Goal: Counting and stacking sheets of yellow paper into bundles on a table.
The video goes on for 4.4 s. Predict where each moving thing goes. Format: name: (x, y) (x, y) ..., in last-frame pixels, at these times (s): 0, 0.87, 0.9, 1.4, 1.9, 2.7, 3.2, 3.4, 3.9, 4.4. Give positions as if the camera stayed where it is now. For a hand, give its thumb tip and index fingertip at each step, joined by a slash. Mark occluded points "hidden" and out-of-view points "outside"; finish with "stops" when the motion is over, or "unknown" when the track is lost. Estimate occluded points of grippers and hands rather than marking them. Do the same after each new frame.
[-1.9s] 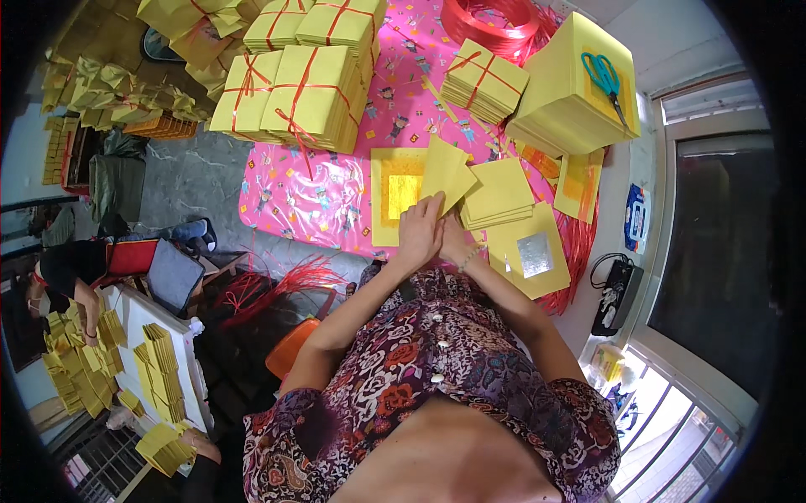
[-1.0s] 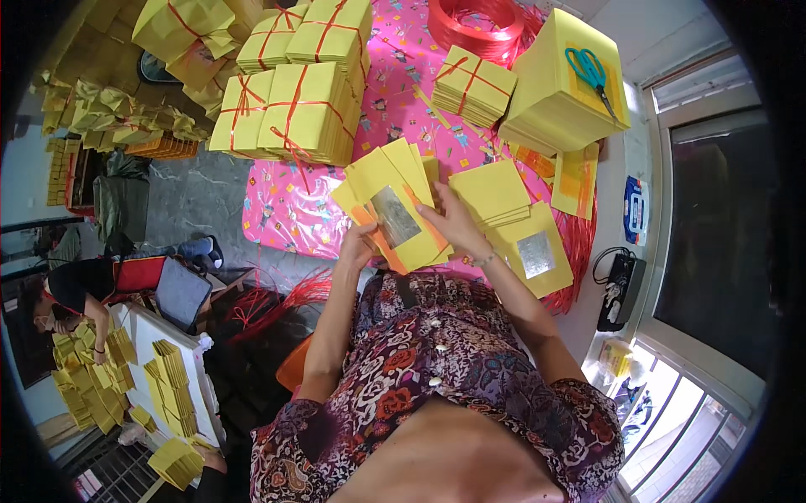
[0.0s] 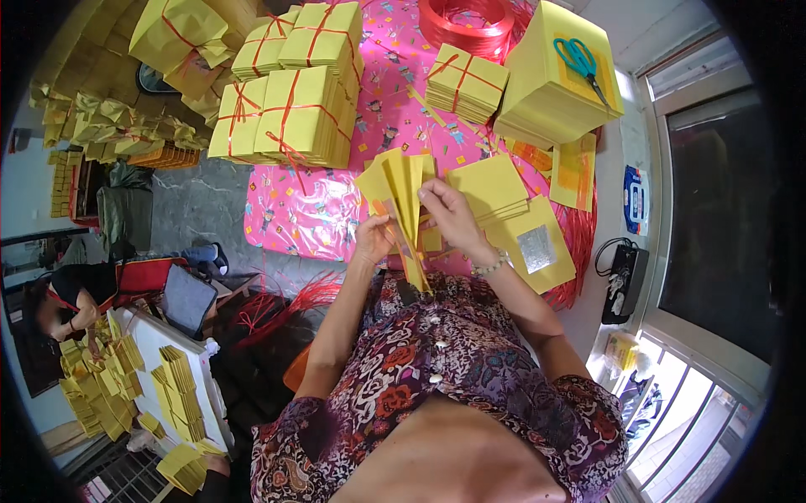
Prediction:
stack of yellow sheets with silver foil and orange stripes: (399, 207) (397, 217) (397, 216) (388, 196) (398, 201) (456, 225) (452, 216) (445, 222) (448, 230) (421, 222)
yellow sheet with silver foil: (534, 248) (534, 248) (534, 248) (534, 248) (529, 247) (569, 237) (507, 223) (496, 211) hidden hidden
yellow sheet with silver foil: hidden hidden hidden hidden hidden (575, 258) (575, 258) (575, 258) (575, 258) (522, 246)
left hand: (384, 214)/(397, 201) (391, 221)/(385, 213) (392, 221)/(385, 214) (386, 215)/(385, 209) (393, 211)/(393, 206) (444, 232)/(442, 218) (440, 227)/(443, 217) (439, 228)/(442, 217) (433, 230)/(438, 206) (394, 219)/(408, 207)
right hand: (420, 192)/(416, 200) (423, 220)/(429, 203) (423, 222)/(431, 203) (426, 211)/(432, 196) (551, 232)/(558, 226) (599, 235)/(603, 226) (524, 222)/(527, 216) (509, 228)/(513, 220) (496, 239)/(493, 233) (528, 243)/(539, 239)

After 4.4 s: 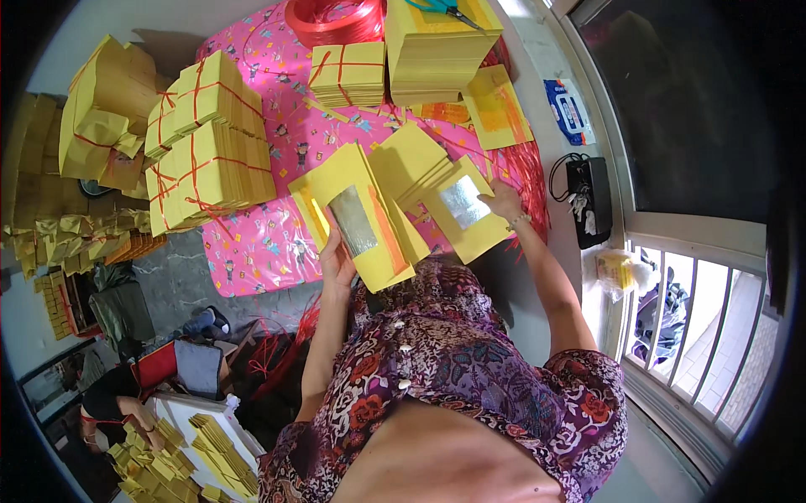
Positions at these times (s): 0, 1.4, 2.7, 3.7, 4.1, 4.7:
stack of yellow sheets with silver foil and orange stripes: (359, 220) (348, 203) (338, 226) (337, 225) (337, 198) (499, 197)
left hand: (332, 228)/(343, 211) (341, 216)/(321, 196) (328, 233)/(309, 221) (327, 234)/(314, 226) (335, 220)/(324, 213) (328, 243)/(325, 238)
right hand: (482, 197)/(493, 189) (381, 206)/(382, 186) (364, 216)/(361, 204) (363, 219)/(359, 213) (381, 206)/(382, 189) (519, 201)/(518, 191)

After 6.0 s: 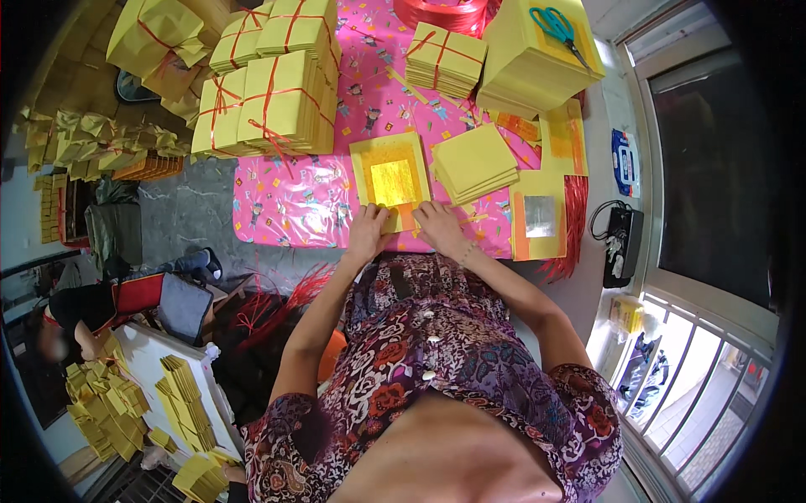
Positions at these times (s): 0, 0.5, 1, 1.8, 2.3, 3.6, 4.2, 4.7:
folded bunch of yellow gold-foil sheets: (392, 182) (391, 181) (390, 179) (391, 180) (390, 181) (382, 182) (392, 190) (394, 201)
left hand: (391, 235)/(389, 212) (388, 228)/(386, 216) (388, 224)/(385, 218) (387, 219)/(386, 217) (385, 219)/(383, 218) (370, 188)/(376, 184) (385, 205)/(372, 178) (386, 212)/(371, 184)
right hand: (420, 231)/(417, 215) (420, 225)/(421, 217) (418, 220)/(420, 217) (417, 214)/(421, 215) (420, 213)/(420, 214) (404, 181)/(394, 169) (400, 211)/(402, 180) (402, 219)/(401, 191)

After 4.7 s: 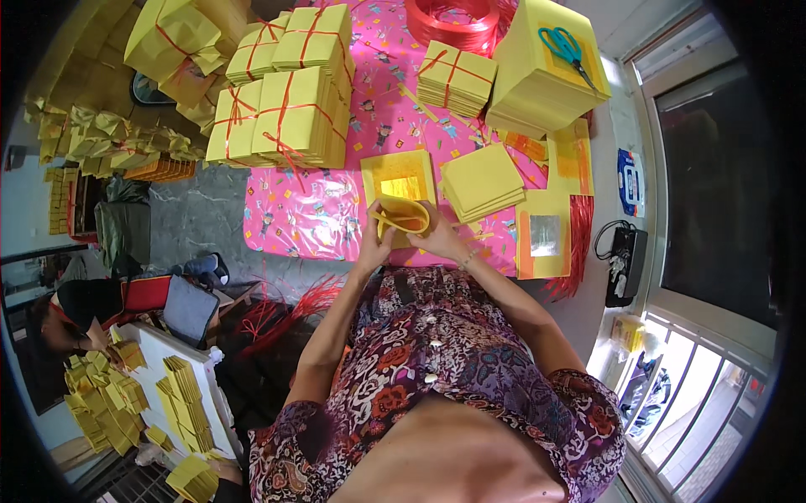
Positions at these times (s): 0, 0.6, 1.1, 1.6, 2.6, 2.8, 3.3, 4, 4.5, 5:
folded bunch of yellow gold-foil sheets: (402, 216) (405, 220) (415, 204) (404, 215) (413, 229) (408, 228) (403, 216) (400, 229) (377, 239) (370, 238)
left hand: (393, 227)/(380, 199) (396, 222)/(392, 206) (399, 216)/(397, 196) (393, 221)/(393, 211) (400, 225)/(401, 208) (394, 221)/(394, 205) (388, 216)/(384, 194) (381, 224)/(378, 202) (363, 240)/(360, 222) (354, 241)/(351, 227)
right hand: (409, 234)/(409, 208) (414, 234)/(411, 212) (418, 221)/(418, 193) (410, 224)/(414, 198) (413, 185)/(417, 187) (415, 179)/(416, 176) (418, 206)/(415, 194) (427, 190)/(422, 191) (398, 230)/(395, 237) (392, 252)/(396, 258)

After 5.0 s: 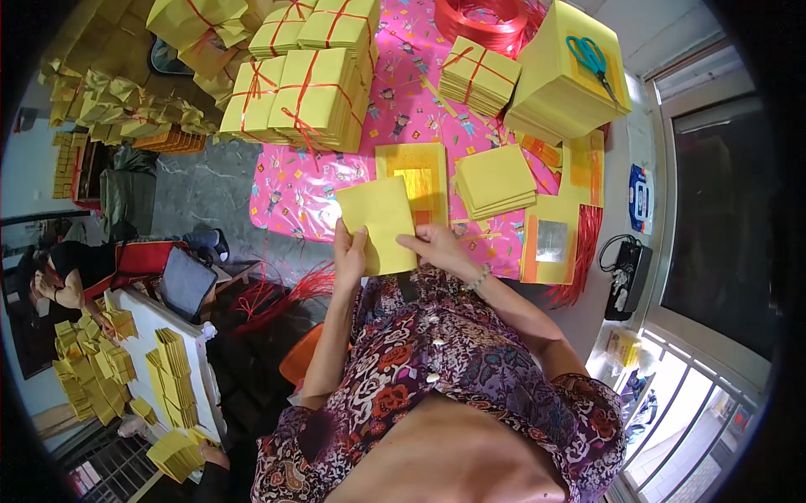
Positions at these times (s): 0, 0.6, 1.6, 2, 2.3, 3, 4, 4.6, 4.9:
folded bunch of yellow gold-foil sheets: (379, 225) (373, 238) (339, 208) stops
small pile of folded yellow paper: (495, 181) (495, 181) (495, 181) (502, 182) (495, 185) (500, 186) (513, 185) stops
left hand: (362, 227)/(360, 212) (358, 238)/(355, 223) (325, 199)/(322, 186) (455, 194)/(434, 185) (479, 190)/(462, 187) (481, 183)/(452, 175) (466, 178)/(467, 160) (461, 179)/(463, 162) (461, 180)/(463, 165)
right hand: (400, 241)/(402, 248) (396, 230)/(396, 230) (499, 224)/(497, 226) (516, 175)/(517, 174) (505, 186)/(511, 180) (514, 185)/(515, 189) (598, 89)/(605, 89) (605, 90)/(610, 86) (607, 80)/(611, 74)

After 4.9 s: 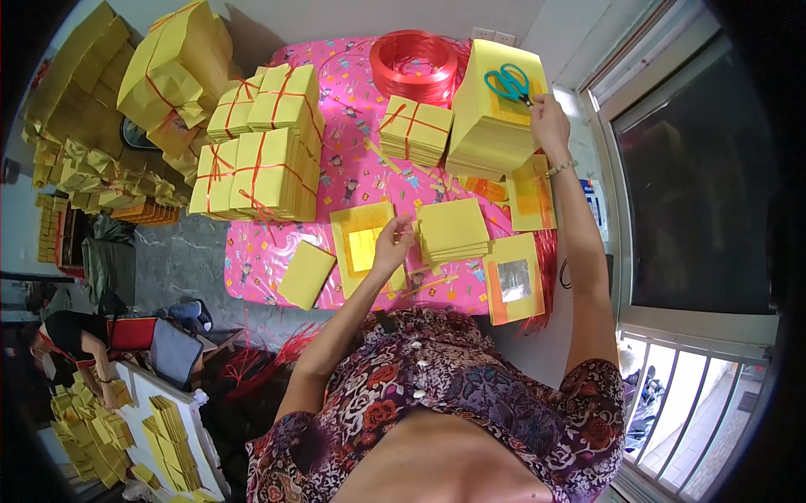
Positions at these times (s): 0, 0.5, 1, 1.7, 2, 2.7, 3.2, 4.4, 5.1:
teal-handled scissors: (515, 88) (449, 136) (475, 187) (481, 193) (462, 186) (409, 121) (421, 122) stops
left hand: (411, 232)/(411, 218) (410, 246)/(411, 235) (405, 247)/(405, 243) (406, 246)/(408, 233) (410, 235)/(410, 227) (392, 223)/(394, 214) (400, 226)/(403, 216) (458, 177)/(445, 156) (448, 154)/(454, 154)
right hand: (534, 106)/(536, 98) (486, 153)/(485, 149) (494, 196)/(494, 193) (496, 206)/(496, 202) (490, 192)/(490, 189) (419, 144)/(422, 143) (442, 177)/(445, 171) (537, 155)/(526, 153) (537, 153)/(524, 157)

